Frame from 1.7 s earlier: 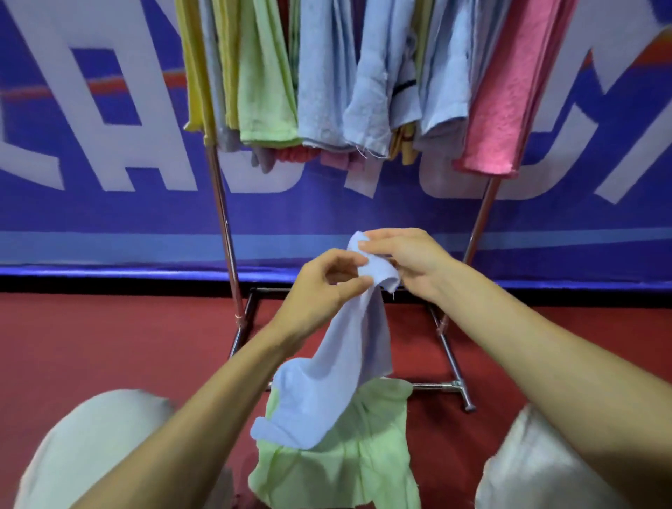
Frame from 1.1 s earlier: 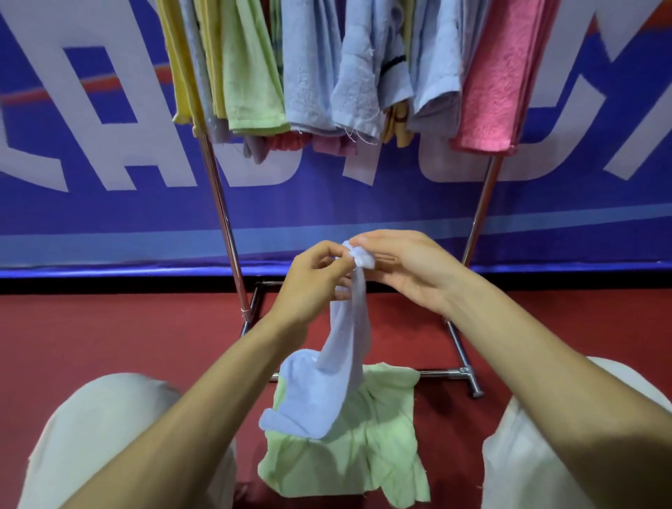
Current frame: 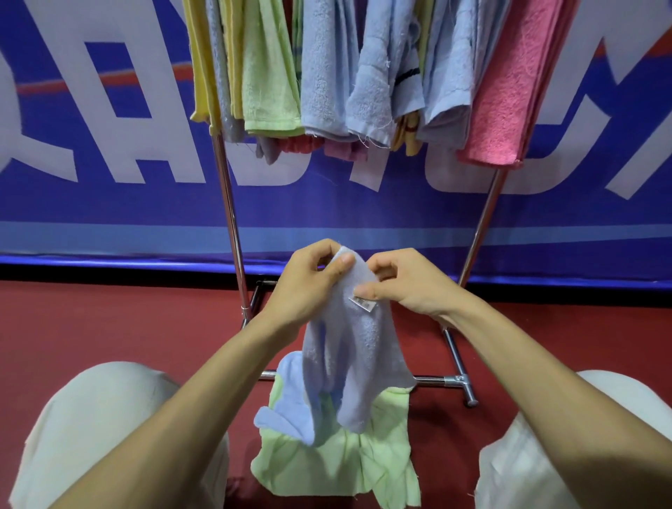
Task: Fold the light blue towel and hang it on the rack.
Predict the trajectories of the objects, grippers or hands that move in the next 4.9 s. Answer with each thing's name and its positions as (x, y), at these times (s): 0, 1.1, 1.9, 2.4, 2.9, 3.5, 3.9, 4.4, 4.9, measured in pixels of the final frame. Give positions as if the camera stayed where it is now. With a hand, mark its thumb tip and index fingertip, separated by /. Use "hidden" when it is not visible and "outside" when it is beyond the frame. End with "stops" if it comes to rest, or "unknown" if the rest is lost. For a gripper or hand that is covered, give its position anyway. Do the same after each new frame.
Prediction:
light blue towel: (346, 357) (300, 324) (331, 355) (339, 367) (339, 367) (326, 361) (321, 341) (309, 325) (337, 335)
left hand: (348, 252)/(352, 268) (204, 220)/(216, 216) (334, 260)/(342, 260) (353, 267)/(363, 261) (354, 259)/(361, 260) (333, 262)/(346, 266) (295, 235)/(309, 235) (276, 217)/(276, 218) (294, 239)/(299, 233)
right hand: (353, 293)/(360, 288) (386, 309)/(383, 306) (359, 281)/(363, 281) (348, 258)/(354, 264) (353, 257)/(357, 264) (342, 279)/(352, 285) (344, 296)/(370, 304) (376, 249)/(386, 256) (398, 258)/(397, 241)

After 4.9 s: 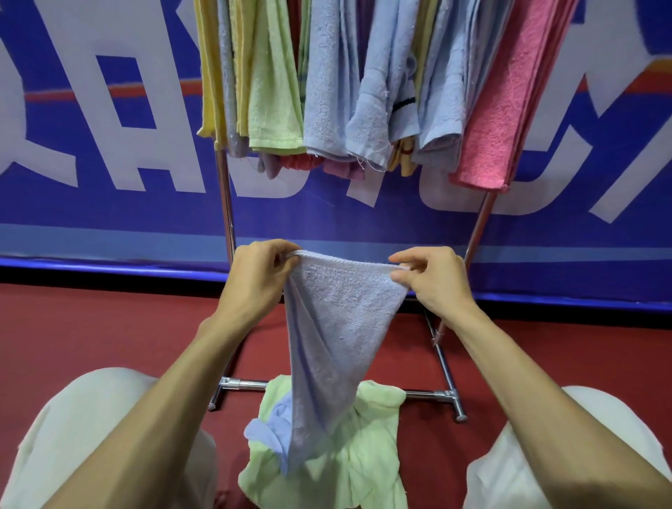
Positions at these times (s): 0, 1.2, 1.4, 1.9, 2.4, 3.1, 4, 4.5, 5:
light blue towel: (331, 346) (327, 257) (351, 213) (405, 186) (399, 240) (355, 330) (354, 397) (346, 405) (347, 407)
left hand: (293, 252)/(298, 247) outside outside outside outside (296, 159)/(301, 167) (323, 289)/(330, 291) (342, 288)/(340, 286) (348, 289)/(345, 286)
right hand: (392, 273)/(391, 257) outside outside outside outside (420, 159)/(416, 166) (396, 270)/(395, 272) (358, 283)/(353, 281) (351, 284)/(349, 291)

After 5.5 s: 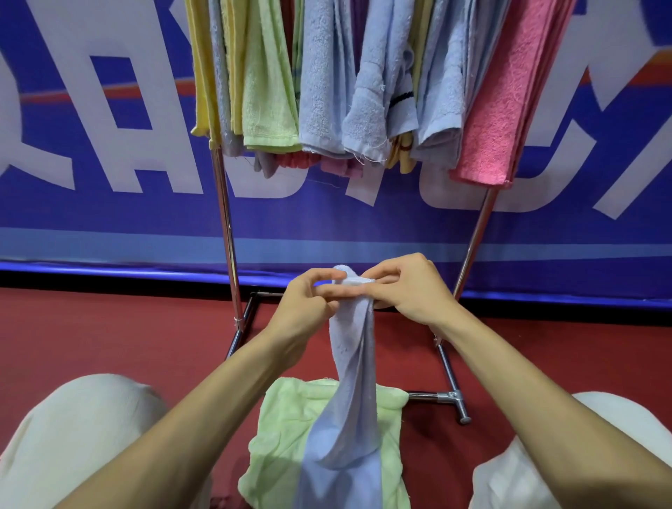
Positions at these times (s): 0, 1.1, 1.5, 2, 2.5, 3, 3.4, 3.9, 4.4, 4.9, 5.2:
light blue towel: (350, 409) (362, 415) (356, 410) (359, 410) (365, 309) (379, 114) (397, 108) (435, 134) (438, 136) (422, 170) (393, 134)
left hand: (333, 310)/(347, 280) (362, 302)/(343, 299) (351, 292)/(342, 285) (363, 270)/(353, 285) (365, 51)/(343, 97) unknown
right hand: (354, 289)/(359, 286) (388, 286)/(380, 285) (387, 275)/(382, 271) (384, 264)/(379, 258) (410, 59)/(405, 66) unknown

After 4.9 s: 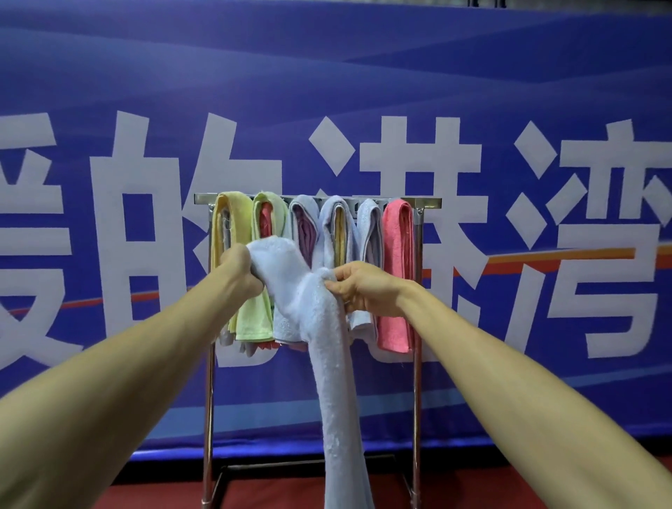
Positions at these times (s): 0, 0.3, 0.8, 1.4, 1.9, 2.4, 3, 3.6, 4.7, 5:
light blue towel: (332, 367) (313, 354) (316, 345) (333, 334) (337, 318) (361, 337) (365, 343) (374, 336) (375, 281) (380, 255)
left hand: (251, 256)/(263, 254) (293, 301)/(296, 324) (305, 276)/(311, 277) (334, 280)/(334, 282) (356, 256)/(353, 272) (364, 277)/(351, 272) (355, 321)/(358, 331) (355, 335)/(366, 336) (360, 275)/(362, 292) (369, 226)/(382, 238)
right hand: (320, 287)/(322, 294) (320, 233)/(311, 239) (325, 219)/(320, 224) (361, 226)/(359, 217) (388, 283)/(391, 288) (354, 262)/(327, 290) (366, 244)/(369, 258) (363, 233)/(353, 252) (389, 230)/(386, 245) (401, 199)/(393, 205)

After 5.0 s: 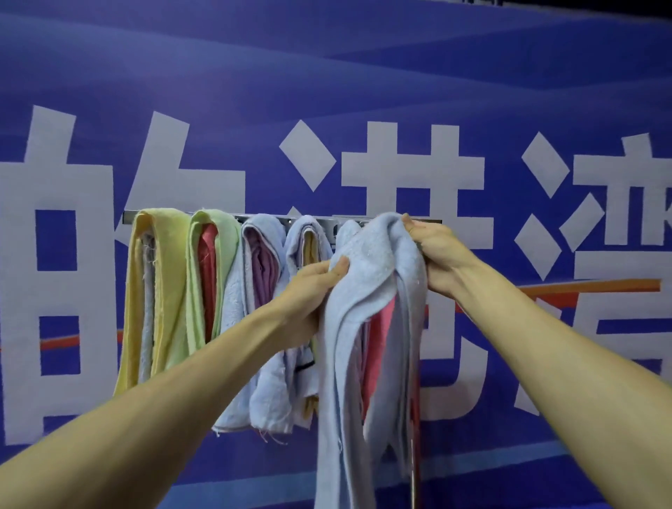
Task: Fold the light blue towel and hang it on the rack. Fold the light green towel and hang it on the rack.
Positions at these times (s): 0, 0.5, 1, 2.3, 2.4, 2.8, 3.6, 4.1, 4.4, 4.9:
light blue towel: (365, 304) (352, 261) (347, 284) (350, 326) (357, 322) (367, 345) stops
left hand: (349, 260)/(367, 277) (344, 192)/(334, 204) (326, 215)/(333, 215) (354, 299)/(353, 295) (351, 313)/(351, 315) (325, 374)/(334, 361) outside outside outside outside
right hand: (395, 221)/(383, 229) (391, 192)/(399, 205) (379, 214)/(373, 213) (367, 280)/(363, 276) (367, 293)/(362, 290) (379, 378)/(371, 382) outside outside outside outside

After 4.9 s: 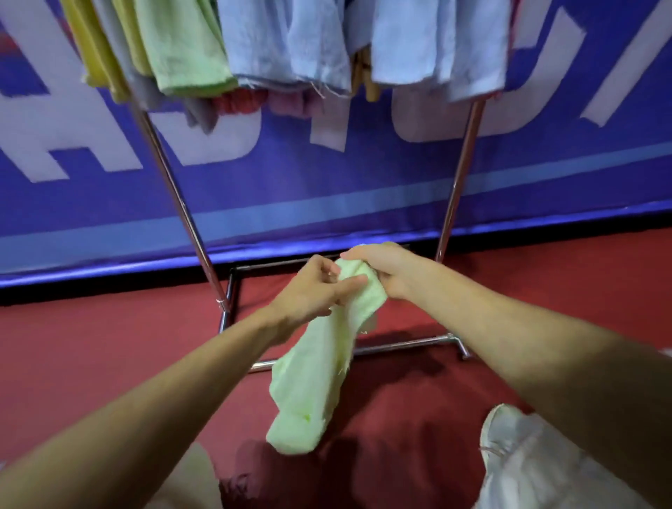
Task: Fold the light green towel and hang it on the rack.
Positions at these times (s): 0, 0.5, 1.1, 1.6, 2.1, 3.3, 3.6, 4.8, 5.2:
light green towel: (320, 357) (344, 333) (348, 365) (376, 412) (353, 394) (361, 378) (355, 379) (335, 378) (350, 387)
left hand: (365, 279)/(342, 275) (332, 239)/(339, 233) (326, 256)/(332, 262) (387, 275)/(361, 269) (333, 241)/(336, 254) (306, 233)/(289, 247) (289, 228)/(290, 240) (264, 218)/(270, 231) (304, 229)/(310, 239)
right hand: (340, 262)/(344, 261) (335, 230)/(338, 216) (358, 222)/(357, 227) (358, 241)/(366, 216) (353, 230)/(355, 237) (343, 240)/(350, 248) (345, 253)/(351, 255) (383, 270)/(361, 261) (353, 272)/(358, 266)

